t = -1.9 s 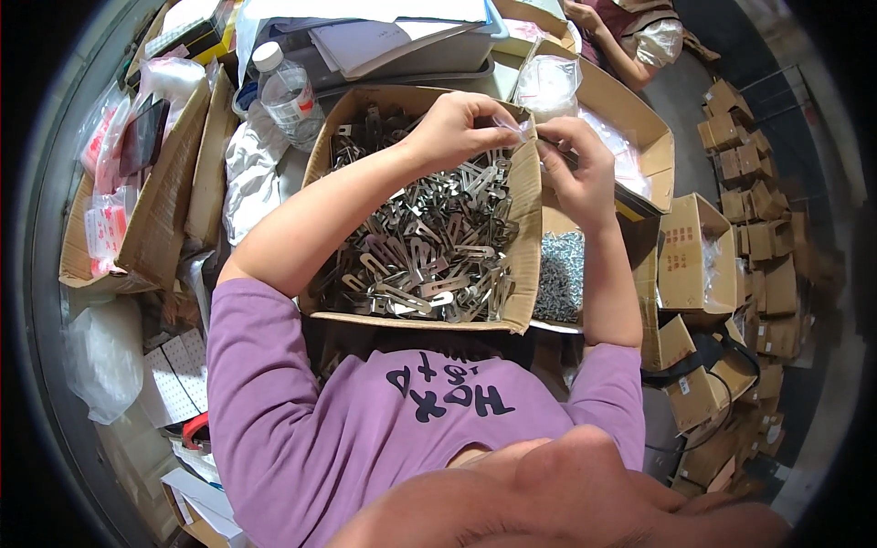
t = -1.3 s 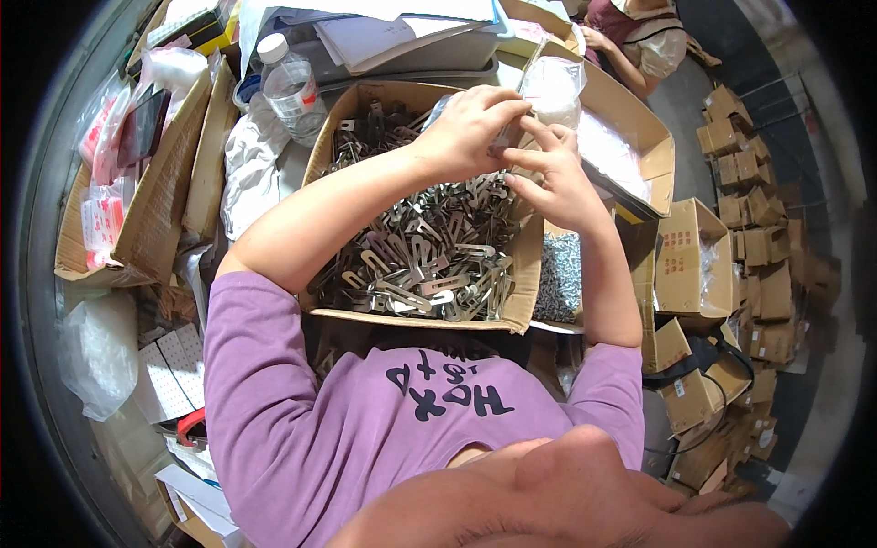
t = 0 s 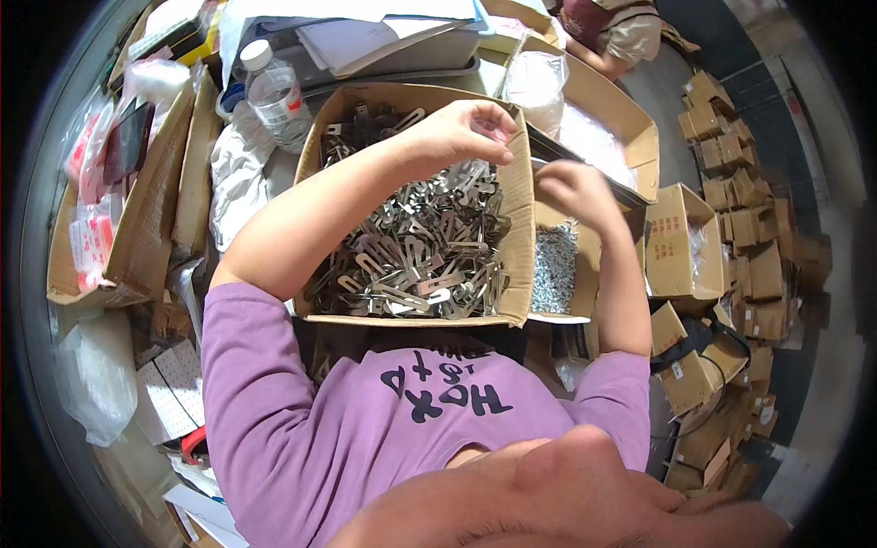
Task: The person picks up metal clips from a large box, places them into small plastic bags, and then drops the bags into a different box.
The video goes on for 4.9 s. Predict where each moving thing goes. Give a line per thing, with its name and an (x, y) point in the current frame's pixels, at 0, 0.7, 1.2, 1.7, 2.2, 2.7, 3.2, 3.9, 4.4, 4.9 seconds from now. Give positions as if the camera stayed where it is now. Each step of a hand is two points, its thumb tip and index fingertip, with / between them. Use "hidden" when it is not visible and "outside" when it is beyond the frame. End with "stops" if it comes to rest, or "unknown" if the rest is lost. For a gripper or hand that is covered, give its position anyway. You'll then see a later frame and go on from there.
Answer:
small clear plastic bag: (488, 132) (489, 157) (486, 138) (486, 128) (488, 137) (502, 143) (506, 148) hidden hidden hidden
left hand: (510, 164)/(512, 137) (502, 188)/(509, 161) (506, 173)/(508, 144) (504, 157)/(507, 130) (503, 167)/(514, 141) (507, 126)/(507, 129) (507, 123)/(508, 131) (506, 130)/(507, 114) (499, 130)/(499, 117) (499, 133)/(499, 122)
right hand: (543, 186)/(538, 176) (550, 195)/(547, 191) (539, 74)/(534, 66) (534, 73)/(532, 69) (504, 140)/(498, 121) (522, 140)/(524, 138) (532, 154)/(536, 160) (679, 165)/(680, 169) (598, 160)/(595, 149) (600, 153)/(599, 146)

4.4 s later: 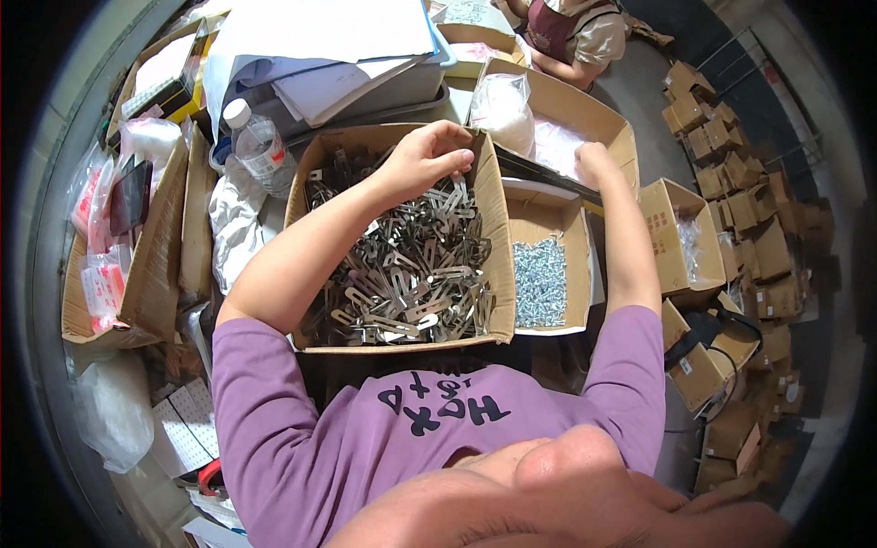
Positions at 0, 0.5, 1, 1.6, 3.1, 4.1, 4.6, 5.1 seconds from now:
small clear plastic bag: hidden hidden (575, 127) (494, 180) (461, 165) (464, 153) (449, 163) (453, 159)
slotted metal clips: hidden hidden hidden hidden hidden (494, 188) (478, 150) (485, 148)
left hand: (470, 156)/(470, 143) (471, 159)/(472, 149) (475, 165)/(475, 143) (482, 166)/(492, 156) (461, 174)/(461, 148) (470, 174)/(471, 143) (469, 165)/(460, 149) (474, 160)/(463, 147)
right hand: (582, 171)/(578, 160) (582, 163)/(580, 156) (576, 133)/(575, 123) (529, 177)/(525, 168) (474, 204)/(465, 183) (505, 176)/(497, 163) (511, 151)/(509, 143) (493, 154)/(501, 151)

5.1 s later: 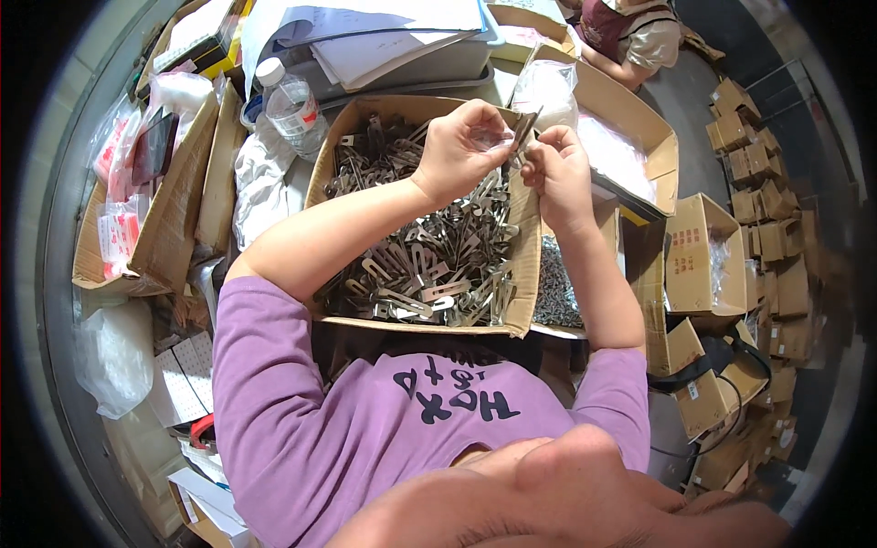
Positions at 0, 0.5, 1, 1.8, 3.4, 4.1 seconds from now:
small clear plastic bag: (491, 140) (492, 134) (498, 145) (501, 148) (506, 175) (500, 153)
slotted metal clips: (525, 133) (532, 132) (535, 140) (524, 151) hidden hidden
left hand: (512, 144)/(502, 128) (513, 147)/(505, 128) (518, 153)/(512, 135) (517, 166)/(515, 145) (521, 201)/(534, 155) (516, 182)/(524, 143)
right hand: (533, 140)/(541, 138) (518, 153)/(515, 149) (523, 148)/(523, 141) (531, 147)/(525, 141) (558, 193)/(555, 189) (540, 100)/(538, 95)

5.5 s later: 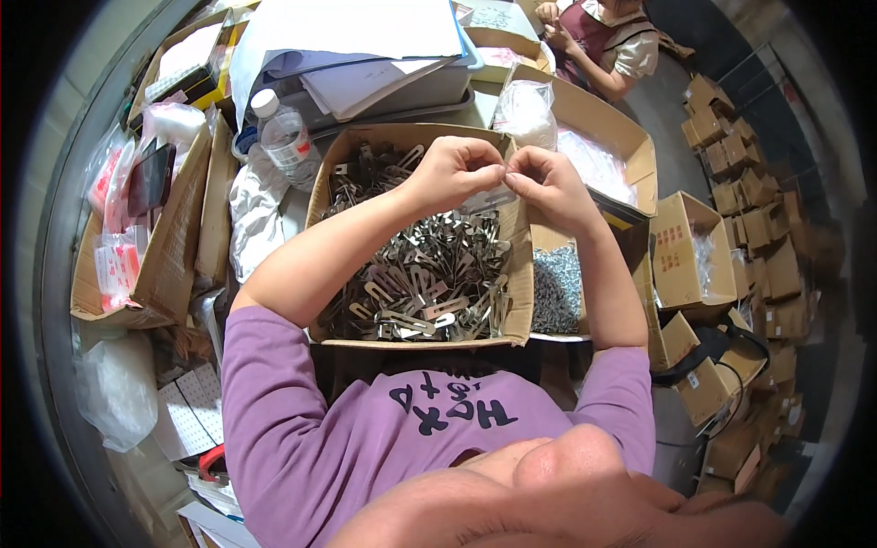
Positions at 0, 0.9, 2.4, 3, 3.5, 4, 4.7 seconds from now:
small clear plastic bag: hidden hidden (488, 142) (496, 171) (490, 153) (474, 134) (479, 140)
slotted metal clips: hidden hidden hidden hidden hidden (424, 306) (473, 276)
left hand: (500, 171)/(501, 174) (503, 171)/(506, 158) (480, 122)/(487, 118) (498, 174)/(489, 160) (495, 175)/(498, 143) (488, 160)/(479, 133) (490, 166)/(483, 140)
right hand: (509, 178)/(510, 175) (683, 185)/(684, 187) (514, 167)/(519, 162) (513, 181)/(514, 166) (490, 210)/(488, 173) (447, 305)/(440, 290) (495, 276)/(484, 262)

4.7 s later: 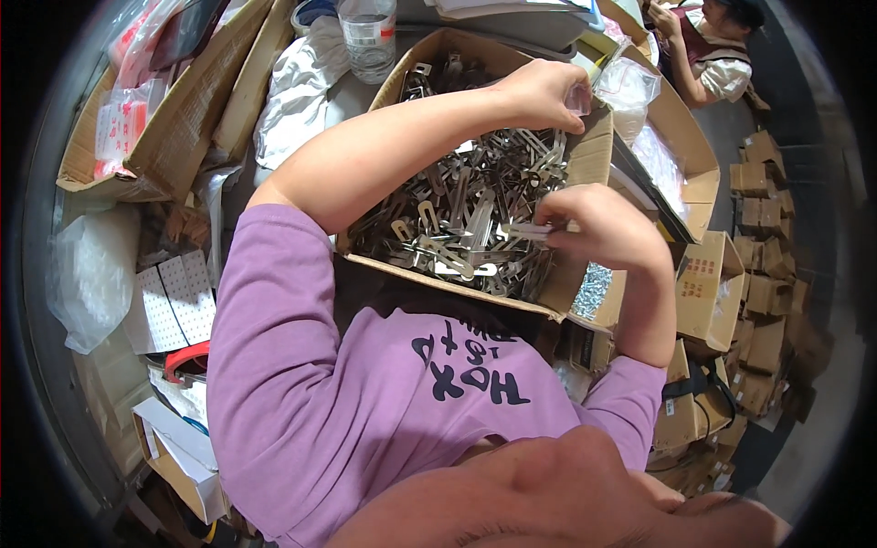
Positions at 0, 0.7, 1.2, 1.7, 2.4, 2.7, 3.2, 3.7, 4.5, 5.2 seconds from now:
small clear plastic bag: (577, 99) (585, 140) (587, 146) (584, 151) (582, 164) (578, 162) (583, 141) (586, 122) (596, 146) (588, 145)
slotted metal clips: (529, 232) (609, 138) (584, 144) hidden hidden hidden hidden hidden hidden (577, 155)
left hand: (580, 128)/(580, 100) (602, 184)/(608, 156) (606, 188)/(600, 157) (593, 186)/(600, 163) (588, 199)/(597, 176) (589, 203)/(609, 177) (587, 176)/(598, 152) (595, 159)/(601, 136) (599, 141)/(597, 132) (593, 117)/(589, 118)
right hand: (551, 241)/(546, 222) (601, 151)/(597, 139) (596, 232)/(595, 216) (587, 256)/(587, 233) (621, 222)/(616, 210) (607, 165)/(612, 143) (614, 95)/(610, 88) (626, 83)/(626, 73) (604, 154)/(608, 147) (615, 153)/(618, 158)

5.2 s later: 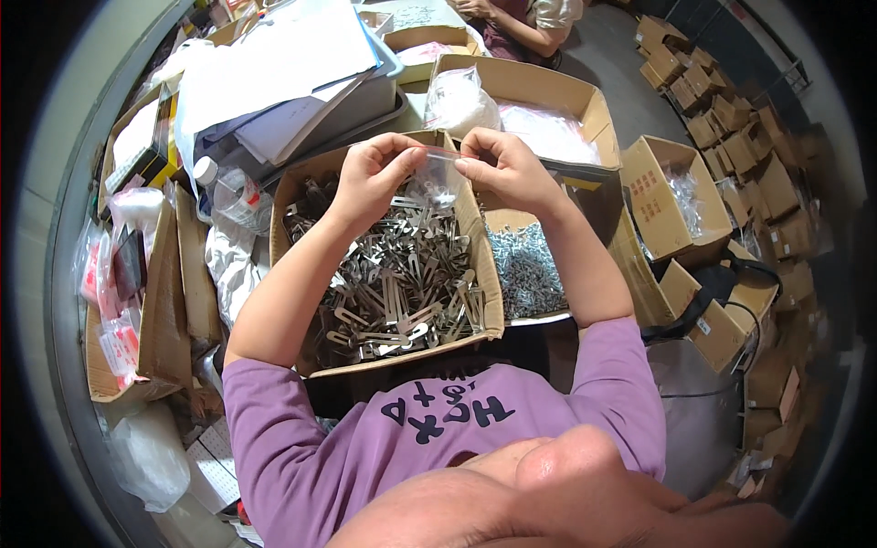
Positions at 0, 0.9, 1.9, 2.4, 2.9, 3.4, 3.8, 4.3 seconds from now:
small clear plastic bag: hidden hidden (462, 159) (461, 154) (437, 160) (439, 170) (397, 136) (400, 134)
left hand: (421, 155)/(423, 156) (438, 182)/(437, 164) (458, 199)/(444, 138) (439, 163)/(445, 147) (437, 165)/(432, 157) (438, 180)/(439, 142) (413, 153)/(399, 133) (417, 156)/(404, 135)
right hand: (460, 167)/(470, 167) (543, 156)/(544, 141) (468, 134)/(466, 139) (478, 137)/(473, 139) (467, 162)/(465, 148) (446, 217)/(439, 187) (420, 233)/(402, 227) (432, 204)/(422, 195)

